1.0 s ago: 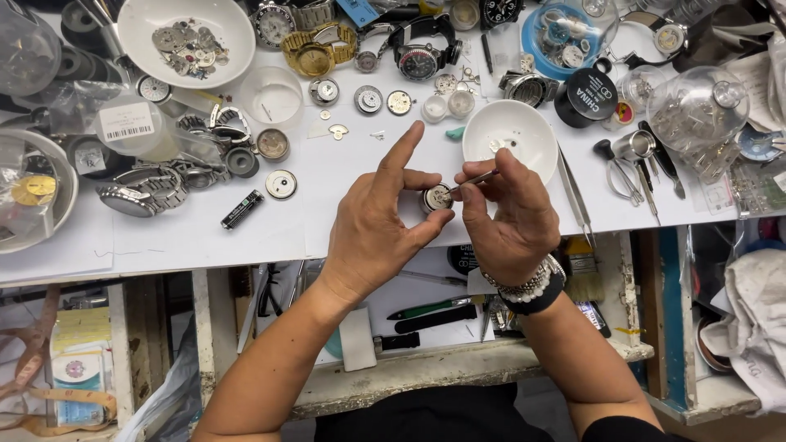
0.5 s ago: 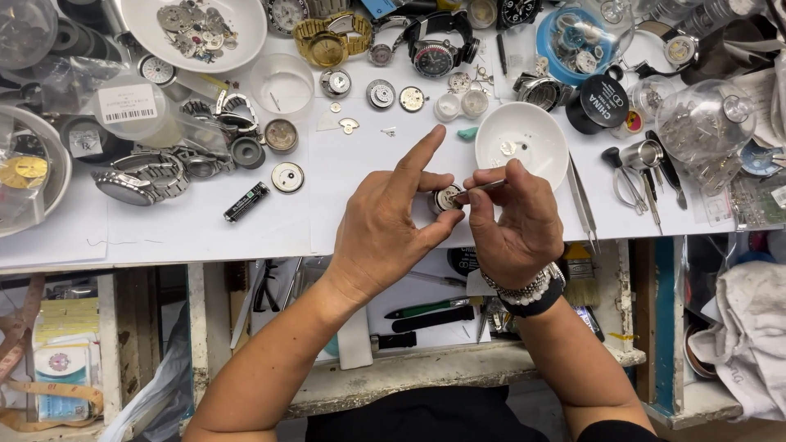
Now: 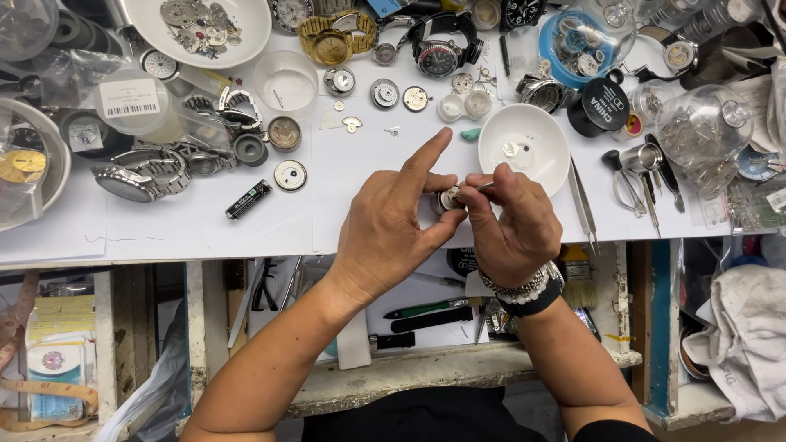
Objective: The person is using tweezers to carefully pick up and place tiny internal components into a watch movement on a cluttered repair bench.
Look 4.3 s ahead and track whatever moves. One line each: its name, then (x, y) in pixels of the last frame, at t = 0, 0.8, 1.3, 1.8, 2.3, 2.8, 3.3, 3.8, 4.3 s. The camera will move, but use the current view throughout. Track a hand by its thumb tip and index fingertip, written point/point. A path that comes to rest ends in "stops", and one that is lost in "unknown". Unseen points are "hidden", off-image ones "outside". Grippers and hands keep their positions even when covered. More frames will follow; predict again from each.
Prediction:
small metal screwdriver: (481, 187) (482, 185) (486, 187) (490, 189) (494, 191) (561, 199) (609, 206) stops
watch movement in round holder: (451, 199) (449, 198) (449, 198) (449, 198) (449, 198) (468, 200) stops
left hand: (459, 211)/(445, 137) (471, 205)/(477, 158) (489, 193)/(492, 186) (485, 192)/(485, 180) (462, 236)/(453, 148) (473, 220)/(471, 155) (471, 214)/(473, 168) (477, 215)/(480, 168) (478, 211)/(476, 166)
right hand: (469, 190)/(505, 176) (470, 193)/(501, 172) (473, 190)/(502, 171) (474, 191)/(500, 171) (492, 193)/(536, 172) (625, 190)/(630, 182) (604, 250)/(602, 250) (594, 273)/(594, 269) (615, 278)/(608, 271)

